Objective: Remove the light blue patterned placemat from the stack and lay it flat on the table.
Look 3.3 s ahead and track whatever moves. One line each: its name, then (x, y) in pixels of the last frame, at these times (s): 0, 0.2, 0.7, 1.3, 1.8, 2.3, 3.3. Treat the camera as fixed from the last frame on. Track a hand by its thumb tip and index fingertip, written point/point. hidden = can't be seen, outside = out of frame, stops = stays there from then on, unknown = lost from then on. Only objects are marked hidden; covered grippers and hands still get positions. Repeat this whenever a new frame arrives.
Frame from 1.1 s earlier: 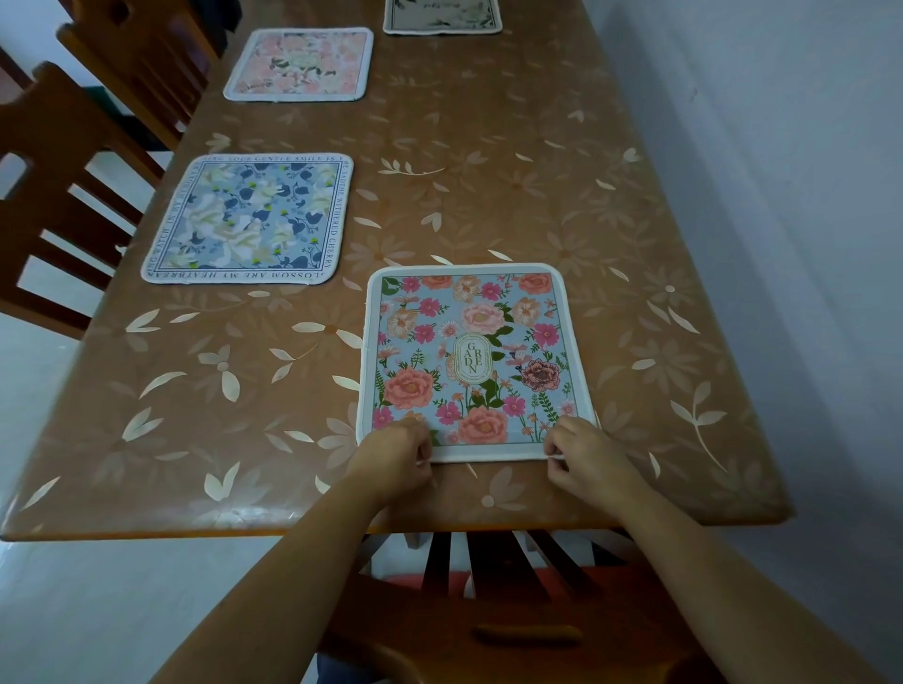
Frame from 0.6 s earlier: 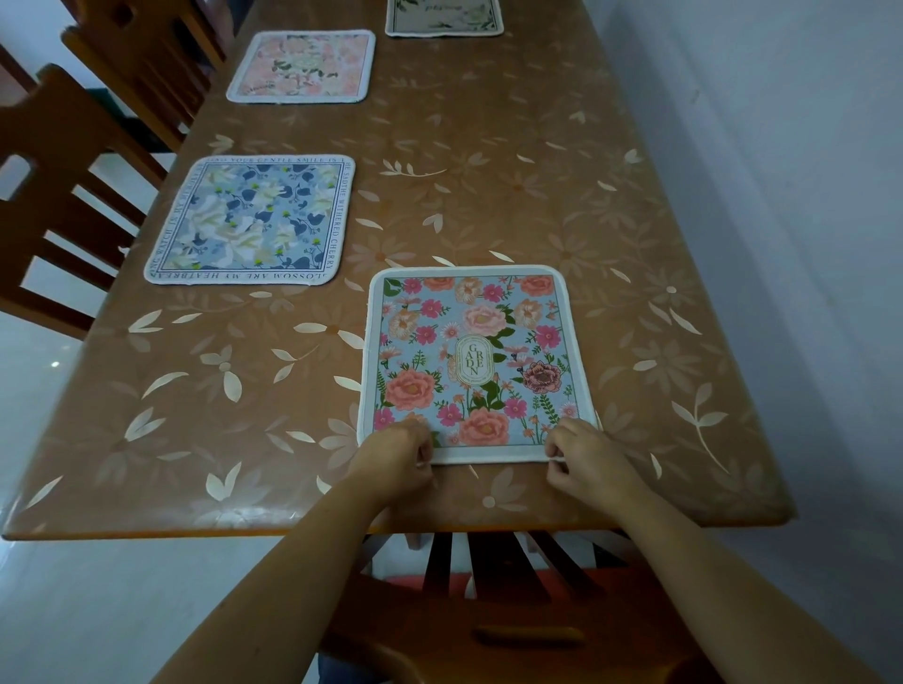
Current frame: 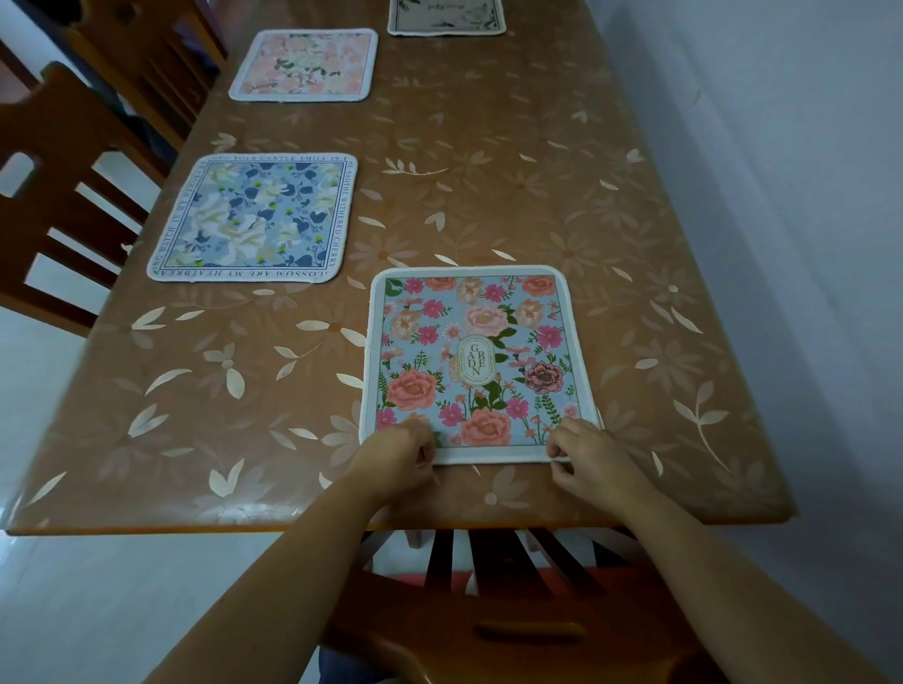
left hand: (426, 462)/(426, 457) (426, 459)/(427, 456) (427, 462)/(427, 457) (429, 463)/(425, 456) (386, 442)/(386, 417) (302, 446)/(299, 423) outside
right hand: (557, 460)/(554, 455) (558, 460)/(556, 457) (557, 461)/(555, 456) (549, 467)/(552, 458) (574, 425)/(578, 407) (412, 433)/(422, 409) outside

